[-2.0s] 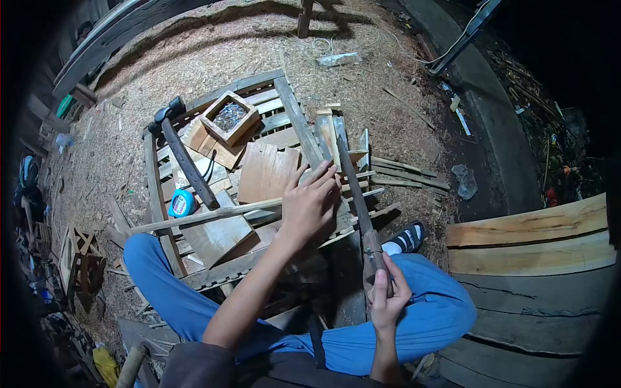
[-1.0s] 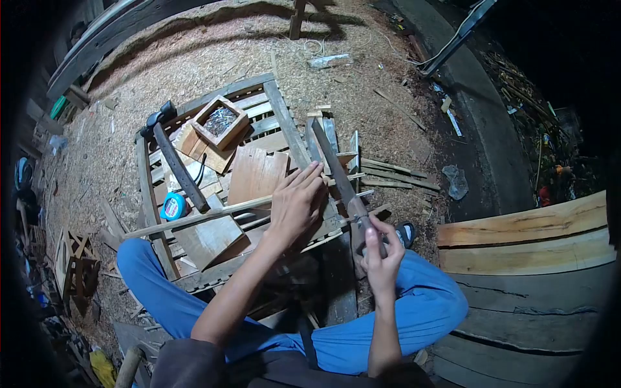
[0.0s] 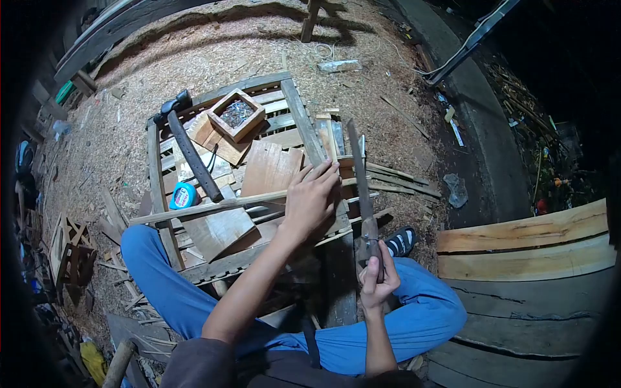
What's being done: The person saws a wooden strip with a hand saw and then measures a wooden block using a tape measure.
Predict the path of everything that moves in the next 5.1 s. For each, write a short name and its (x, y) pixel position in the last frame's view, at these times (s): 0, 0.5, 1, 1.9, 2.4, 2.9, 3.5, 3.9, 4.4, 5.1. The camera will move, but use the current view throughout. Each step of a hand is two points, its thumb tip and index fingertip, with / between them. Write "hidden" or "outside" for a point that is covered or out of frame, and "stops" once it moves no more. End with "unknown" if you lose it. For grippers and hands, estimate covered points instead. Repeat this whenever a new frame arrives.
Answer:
hand saw with wooden handle: (367, 209) (361, 213) (364, 210) (363, 192) (356, 189) (358, 185) (359, 185) (360, 186) (363, 195) (364, 200)
left hand: (335, 190)/(337, 173) (337, 190)/(335, 180) (337, 188)/(335, 181) (337, 188)/(335, 178) (337, 188)/(334, 179) (338, 188)/(334, 179) (342, 188)/(341, 181) (341, 192)/(343, 182) (341, 195)/(343, 187) (344, 197)/(340, 190)
right hand: (371, 261)/(377, 244) (374, 257)/(378, 241) (376, 257)/(379, 241) (383, 224)/(382, 214) (361, 233)/(366, 218) (368, 219)/(370, 204) (371, 223)/(372, 209) (373, 226)/(374, 209) (375, 236)/(376, 219) (373, 244)/(376, 227)

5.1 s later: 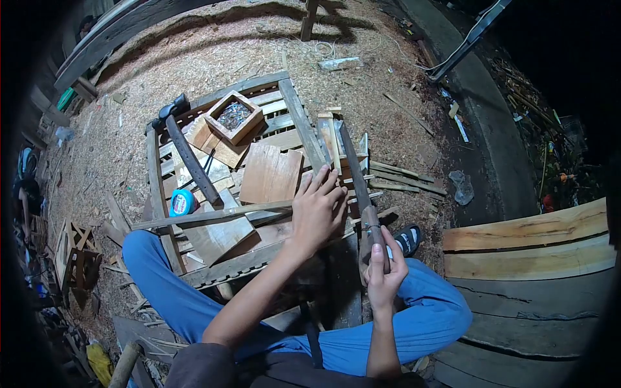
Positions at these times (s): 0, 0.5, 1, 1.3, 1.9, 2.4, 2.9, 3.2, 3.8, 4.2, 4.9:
hand saw with wooden handle: (365, 202) (362, 200) (363, 205) (364, 208) (363, 207) (366, 220) (364, 206) (365, 213) (363, 206) stops
right hand: (374, 247)/(378, 230) (372, 242)/(376, 228) (373, 250)/(376, 237) (373, 253)/(378, 239) (373, 252)/(377, 238) (376, 264)/(379, 250) (375, 250)/(377, 237) (378, 257)/(381, 243) (375, 251)/(378, 237) stops

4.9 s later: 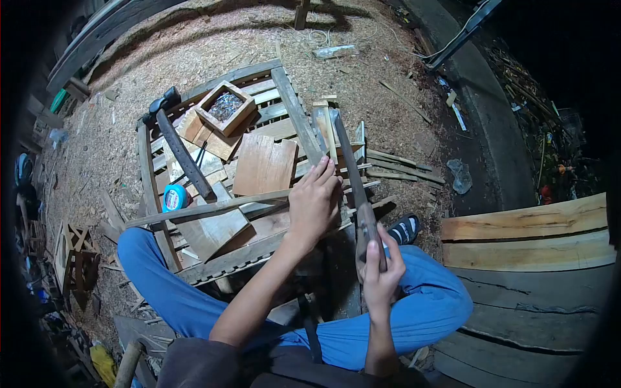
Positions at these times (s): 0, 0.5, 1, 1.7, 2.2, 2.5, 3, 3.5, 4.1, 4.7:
hand saw with wooden handle: (361, 198) (360, 199) (363, 212) (362, 201) (363, 214) (362, 202) (365, 216) (362, 212) (359, 190) (364, 217)
left hand: (339, 188)/(336, 179) (338, 187)/(335, 179) (341, 185)/(336, 178) (340, 184)/(335, 170) (341, 186)/(335, 179) (341, 186)/(336, 172) (339, 186)/(336, 174) (339, 188)/(336, 178) (341, 187)/(335, 176) (340, 185)/(335, 164)
right hand: (372, 245)/(375, 230) (371, 248)/(374, 233) (372, 262)/(376, 247) (374, 249)/(376, 235) (372, 263)/(376, 249) (374, 250)/(378, 235) (376, 265)/(379, 249) (373, 262)/(376, 249) (369, 229)/(371, 215) (375, 268)/(378, 253)

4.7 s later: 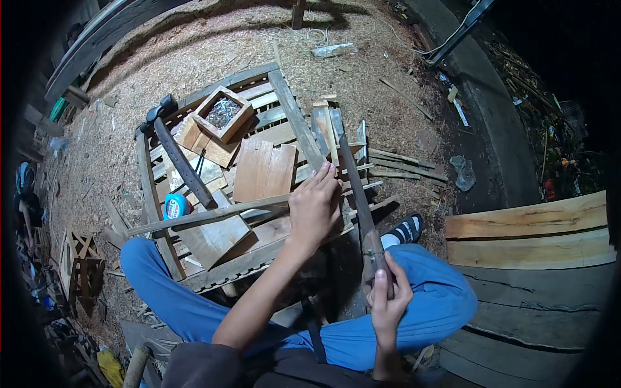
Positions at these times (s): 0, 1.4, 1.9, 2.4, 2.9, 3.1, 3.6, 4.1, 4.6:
hand saw with wooden handle: (366, 221) (360, 193) (361, 204) (364, 221) (365, 211) (362, 204) (366, 222) (358, 193) (361, 209)
left hand: (341, 189)/(335, 168) (340, 189)/(335, 168) (337, 189)/(332, 168) (337, 190)/(333, 178) (341, 192)/(336, 170) (337, 191)/(334, 180) (337, 190)/(334, 166) (334, 191)/(333, 170) (328, 190)/(332, 170)
right hand: (377, 272)/(381, 257) (370, 240)/(374, 224) (374, 255)/(377, 240) (373, 274)/(375, 259) (377, 260)/(380, 246) (375, 254)/(376, 239) (378, 273)/(383, 256) (368, 239)/(372, 225) (374, 260)/(379, 243)

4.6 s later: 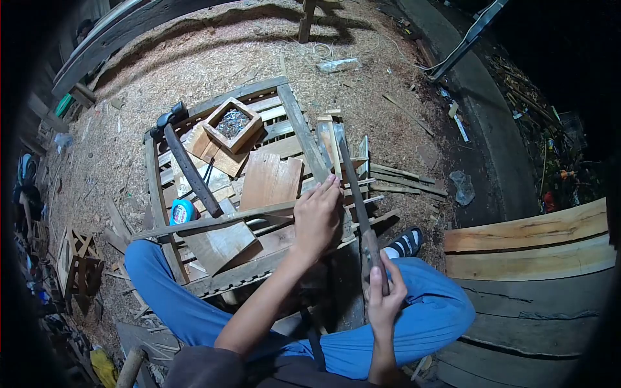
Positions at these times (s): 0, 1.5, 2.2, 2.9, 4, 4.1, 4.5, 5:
hand saw with wooden handle: (364, 221) (366, 221) (370, 239) (361, 204) (360, 199) (363, 215) (363, 212) (378, 202)
left hand: (332, 203)/(336, 184) (341, 201)/(340, 182) (342, 200)/(340, 181) (340, 201)/(338, 180) (341, 202)/(338, 180) (341, 202)/(338, 180) (345, 203)/(340, 182) (333, 209)/(340, 197)
right hand: (375, 270)/(380, 254) (379, 269)/(380, 257) (381, 287)/(385, 273) (371, 243)/(375, 229) (371, 235)/(374, 222) (375, 258)/(378, 244) (372, 257)/(375, 242) (381, 258)/(391, 236)

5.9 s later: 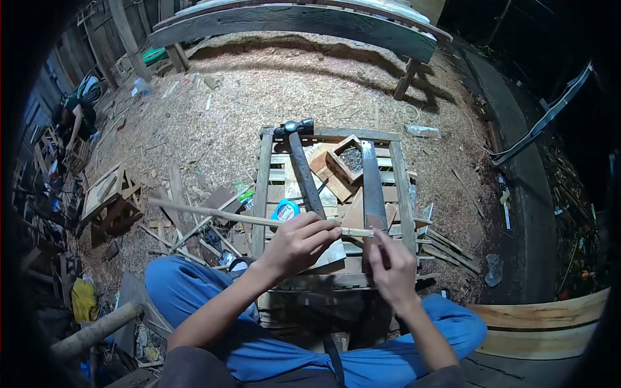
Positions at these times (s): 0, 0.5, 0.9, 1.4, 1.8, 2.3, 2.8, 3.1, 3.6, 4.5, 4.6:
long thin wooden strip: (258, 220) (264, 225) (251, 223) (254, 225) (242, 229) (264, 208) (289, 176) (327, 169) (348, 168) (343, 178) (343, 178)
pale square wooden block: (328, 252) (328, 252) (328, 252) (328, 252) (328, 252) (328, 252) (328, 252) (328, 252) (312, 244) (294, 249) (293, 247)
left hand: (333, 236)/(335, 233) (335, 263)/(344, 252) (318, 263)/(329, 250) (316, 267)/(321, 256) (316, 257)/(327, 247) (316, 240)/(331, 227) (354, 234)/(367, 216) (343, 237)/(339, 200) (304, 273)/(289, 224) (295, 282)/(271, 253) (291, 286)/(260, 259)
right hand: (373, 246)/(376, 230) (353, 258)/(354, 249) (333, 266)/(335, 259) (327, 268)/(334, 267) (333, 259)/(336, 256) (350, 239)/(349, 232) (362, 238)/(366, 240) (391, 227)/(384, 238) (360, 243)/(364, 248) (349, 246)/(349, 228) (333, 261)/(343, 221)

